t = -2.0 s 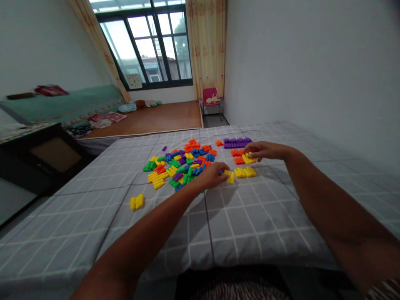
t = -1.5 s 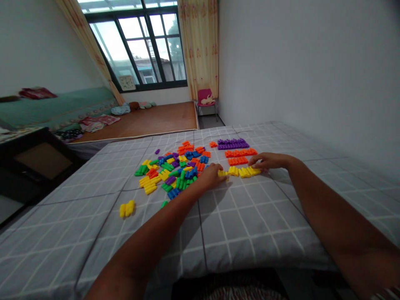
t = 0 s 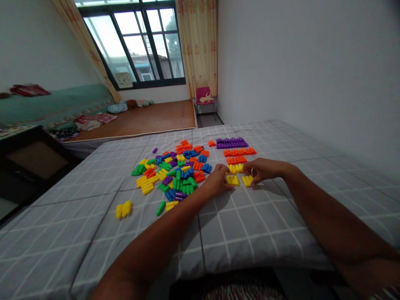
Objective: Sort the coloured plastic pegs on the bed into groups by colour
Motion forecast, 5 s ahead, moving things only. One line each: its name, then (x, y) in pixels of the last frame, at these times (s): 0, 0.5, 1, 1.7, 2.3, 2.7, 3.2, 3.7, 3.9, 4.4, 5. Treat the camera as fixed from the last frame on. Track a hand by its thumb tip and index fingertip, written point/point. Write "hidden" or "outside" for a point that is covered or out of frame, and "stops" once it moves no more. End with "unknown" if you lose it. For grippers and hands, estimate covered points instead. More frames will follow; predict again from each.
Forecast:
yellow peg block: hidden hidden hidden (188, 176) (199, 159) (211, 169) (183, 174) (255, 167) (253, 168) (260, 171) hidden
right hand: (253, 186)/(249, 176) (251, 183)/(244, 169) (249, 177)/(244, 166) (186, 181)/(186, 179) (200, 161)/(196, 158) (211, 170)/(209, 168) (184, 174)/(184, 170) (254, 167)/(252, 164) (254, 168)/(250, 164) (260, 177)/(254, 169) (191, 174)/(189, 173)

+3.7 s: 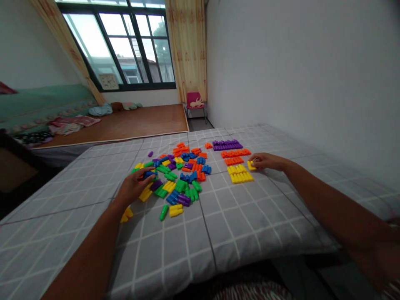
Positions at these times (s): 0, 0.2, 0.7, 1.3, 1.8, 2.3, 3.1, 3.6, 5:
yellow peg block: hidden hidden hidden hidden (139, 171) (139, 171) (139, 171) (137, 169) (254, 175)
left hand: (156, 177)/(154, 170) (153, 177)/(151, 171) (154, 178)/(152, 174) (159, 178)/(161, 174) (133, 182)/(135, 183) (127, 182)/(132, 176) (139, 176)/(141, 176) (138, 180)/(140, 181) (138, 178)/(139, 181)
right hand: (251, 166)/(248, 164) (251, 167)/(246, 164) (257, 174)/(250, 168) (195, 175)/(191, 174) (156, 183)/(153, 183) (145, 199)/(137, 193) (157, 175)/(151, 175) (138, 171)/(135, 165) (256, 179)/(247, 163)

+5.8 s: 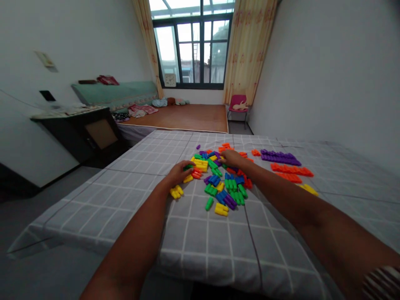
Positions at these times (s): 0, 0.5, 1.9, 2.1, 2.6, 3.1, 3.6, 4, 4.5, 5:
yellow peg block: (201, 164) (201, 164) (203, 163) (201, 164) (204, 161) (242, 164) (238, 173) (282, 161) (309, 186) (307, 187)
left hand: (195, 170)/(195, 166) (195, 169)/(195, 165) (200, 165)/(200, 159) (196, 157)/(197, 161) (203, 163)/(204, 159) (184, 156)/(187, 155) (184, 163)/(186, 161) (196, 164)/(195, 164) stops
right hand: (221, 159)/(222, 158) (238, 162)/(233, 159) (210, 167)/(205, 162) (206, 172)/(202, 164) (207, 157)/(209, 163) (231, 159)/(234, 164) (237, 177)/(233, 170) (282, 164)/(277, 160) (313, 189)/(304, 175) (314, 191)/(302, 179)

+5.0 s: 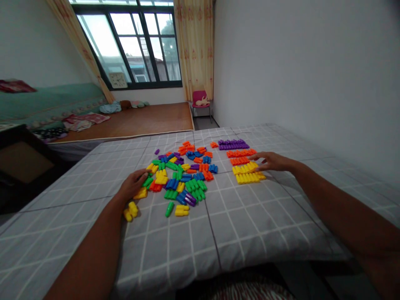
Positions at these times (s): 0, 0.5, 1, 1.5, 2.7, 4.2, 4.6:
yellow peg block: (152, 168) (152, 168) (152, 168) (171, 166) (205, 166) (259, 168) hidden
left hand: (150, 174)/(152, 173) (151, 175)/(153, 173) (142, 175)/(146, 172) (142, 178)/(146, 176) (144, 177)/(147, 175) (136, 178)/(141, 176) (137, 178)/(141, 175)
right hand: (257, 169)/(249, 161) (250, 170)/(245, 162) (174, 167)/(170, 165) (179, 167)/(172, 161) (206, 172)/(201, 167) (254, 165)/(262, 173) (249, 154)/(252, 159)

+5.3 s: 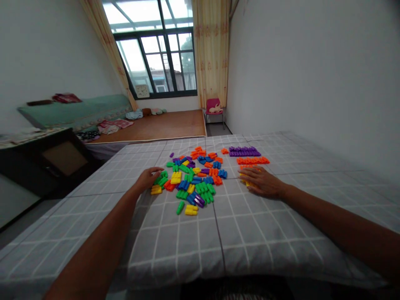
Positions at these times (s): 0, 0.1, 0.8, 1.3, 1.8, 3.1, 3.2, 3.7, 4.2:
purple peg block: hidden hidden hidden (184, 173) (173, 172) (263, 149) (260, 149) (232, 152) hidden
left hand: (162, 172)/(164, 171) (163, 170)/(164, 169) (167, 171)/(171, 171) (165, 166)/(169, 167) (172, 176)/(175, 169) (171, 173)/(168, 170) stops
right hand: (249, 189)/(239, 179) (249, 188)/(238, 178) (193, 165)/(194, 160) (194, 164)/(191, 164) (183, 171)/(175, 171) (262, 154)/(263, 148) (258, 154)/(256, 149) (235, 155)/(231, 151) (210, 167)/(208, 167)

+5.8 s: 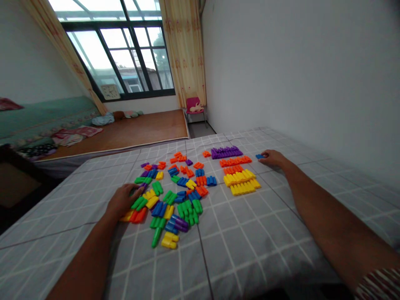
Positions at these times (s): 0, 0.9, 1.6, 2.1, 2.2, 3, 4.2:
blue peg block: (200, 172) hidden (260, 153) (254, 152) (255, 153) (265, 161) (260, 165)

